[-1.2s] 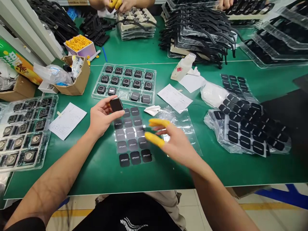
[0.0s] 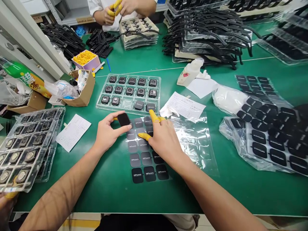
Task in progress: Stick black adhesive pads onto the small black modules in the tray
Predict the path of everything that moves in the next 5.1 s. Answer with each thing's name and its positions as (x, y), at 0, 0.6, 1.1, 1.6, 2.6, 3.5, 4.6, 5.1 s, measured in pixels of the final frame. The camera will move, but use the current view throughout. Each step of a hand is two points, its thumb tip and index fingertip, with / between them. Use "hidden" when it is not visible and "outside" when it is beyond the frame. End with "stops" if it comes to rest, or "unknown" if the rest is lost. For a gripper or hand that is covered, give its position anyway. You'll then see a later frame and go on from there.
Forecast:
small black square module: (124, 119) (127, 124) (132, 125) (134, 128) (134, 129) (138, 132) (138, 133) (139, 135)
clear sheet of black adhesive pads: (145, 151) (145, 141) (138, 150) (139, 150) (138, 157) stops
left hand: (130, 127)/(124, 113) (132, 134)/(129, 116) (138, 132)/(134, 118) (138, 133)/(139, 121) (139, 135)/(137, 120) (139, 137)/(141, 125) (139, 138)/(141, 126) (141, 141)/(142, 131)
right hand: (142, 132)/(149, 113) (149, 119)/(155, 110) (147, 122)/(151, 114) (148, 120)/(156, 113) (146, 120)/(150, 119) (137, 128)/(143, 126) (137, 130)/(143, 124) (133, 130)/(139, 122)

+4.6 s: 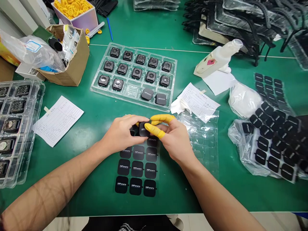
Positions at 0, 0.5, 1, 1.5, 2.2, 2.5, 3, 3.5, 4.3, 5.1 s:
small black square module: (144, 130) (145, 133) (154, 91) (142, 90) (130, 89) stops
small black square module: (117, 84) (117, 84) (117, 84) (117, 84) (147, 124) (142, 122) (140, 121) (143, 123) (141, 122) (139, 112)
small white wiping cloth: (178, 107) (178, 107) (178, 107) (178, 107) (178, 107) (178, 107) (180, 105) (148, 117) (169, 108) (163, 111)
black adhesive pad with white logo: (145, 129) (145, 132) (154, 91) (142, 89) (130, 88) stops
left hand: (145, 136)/(149, 122) (147, 141)/(149, 128) (141, 129)/(148, 126) (130, 128)/(145, 130) (142, 132)/(145, 111) (147, 133)/(147, 117) (145, 129)/(145, 114) (144, 133)/(146, 116) (147, 132)/(146, 112) (145, 126)/(141, 106)
right hand: (147, 128)/(152, 119) (141, 128)/(147, 116) (150, 84)/(152, 85) (114, 89)/(119, 83) (148, 120)/(150, 114) (145, 123)/(146, 122) (182, 103)/(187, 100) (144, 124)/(142, 123) (159, 116)/(154, 113) (153, 118)/(155, 118)

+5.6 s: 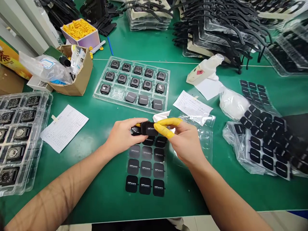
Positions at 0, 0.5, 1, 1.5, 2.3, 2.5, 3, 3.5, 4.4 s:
small black square module: (146, 128) (147, 131) (147, 131) (148, 130) (148, 132) (148, 133) (148, 134) (147, 135) (115, 95)
black adhesive pad with white logo: (151, 128) (148, 130) (148, 130) (148, 129) (148, 132) (148, 133) (148, 134) (147, 135) (115, 94)
left hand: (146, 136)/(148, 121) (148, 139)/(149, 124) (148, 139)/(149, 124) (147, 141)/(150, 126) (146, 141)/(150, 127) (146, 141)/(150, 128) (149, 142)/(151, 129) (145, 143)/(149, 132) (137, 134)/(150, 126)
right hand: (156, 126)/(158, 125) (150, 129)/(153, 127) (150, 127)/(153, 126) (146, 130)/(156, 115) (144, 138)/(149, 118) (150, 123)/(151, 117) (148, 126)/(151, 116) (144, 130)/(149, 115) (112, 89)/(115, 85)

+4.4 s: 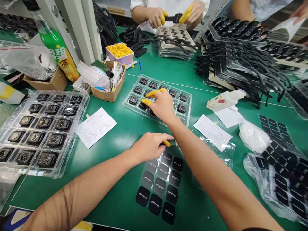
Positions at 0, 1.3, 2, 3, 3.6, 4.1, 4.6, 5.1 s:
small black square module: (133, 100) (163, 140) (164, 139) (164, 141) (163, 140) (161, 139) (167, 139) (172, 149)
clear sheet of black adhesive pads: (162, 178) (162, 178) (162, 178) (162, 178) (162, 178) (162, 178) (162, 178) (170, 169)
small white wiping cloth: (186, 133) (186, 133) (186, 133) (176, 144) (169, 140) (178, 136) (186, 133) (186, 133)
left hand: (161, 145)/(174, 140) (170, 150)/(171, 133) (174, 148)/(171, 134) (169, 149)/(171, 136) (171, 148)/(171, 134) (171, 148)/(171, 134) (177, 150)/(175, 133) (176, 157)/(182, 142)
right hand: (141, 99)/(144, 97) (170, 143)/(169, 141) (223, 138)/(210, 136) (176, 143)/(174, 142) (175, 138)/(174, 138) (177, 135)/(174, 135) (176, 143)/(175, 133) (182, 142)/(181, 131)

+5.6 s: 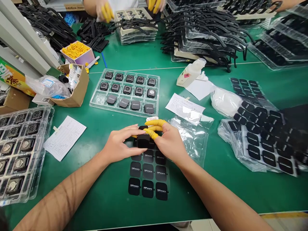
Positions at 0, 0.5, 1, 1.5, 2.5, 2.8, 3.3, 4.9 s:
small black square module: (143, 141) (142, 142) (142, 143) (138, 134) (139, 137) (139, 137) (139, 137) (141, 132)
clear sheet of black adhesive pads: (148, 162) (148, 160) (145, 162) (141, 160) stops
black adhesive pad with white logo: hidden hidden hidden (144, 133) (138, 136) (138, 136) (138, 136) (141, 131)
left hand: (145, 149)/(146, 133) (145, 153)/(146, 134) (145, 153)/(145, 134) (143, 143)/(142, 128) (142, 144)/(143, 129) (142, 144)/(143, 129) (142, 144)/(143, 130) (140, 137)/(143, 124)
right hand: (146, 130)/(146, 127) (151, 127)/(148, 129) (148, 126)/(147, 131) (148, 128)/(152, 126) (140, 135)/(145, 132) stops

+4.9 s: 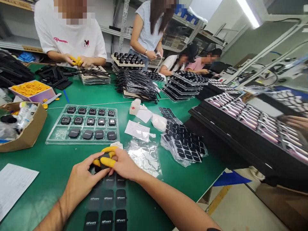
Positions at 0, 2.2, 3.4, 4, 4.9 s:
small black square module: (104, 161) (61, 132) stops
small black square module: (112, 122) (103, 162) (103, 161) stops
small white wiping cloth: (117, 146) (117, 146) (102, 160) (104, 163) (119, 150)
black adhesive pad with white logo: (104, 160) (61, 132) stops

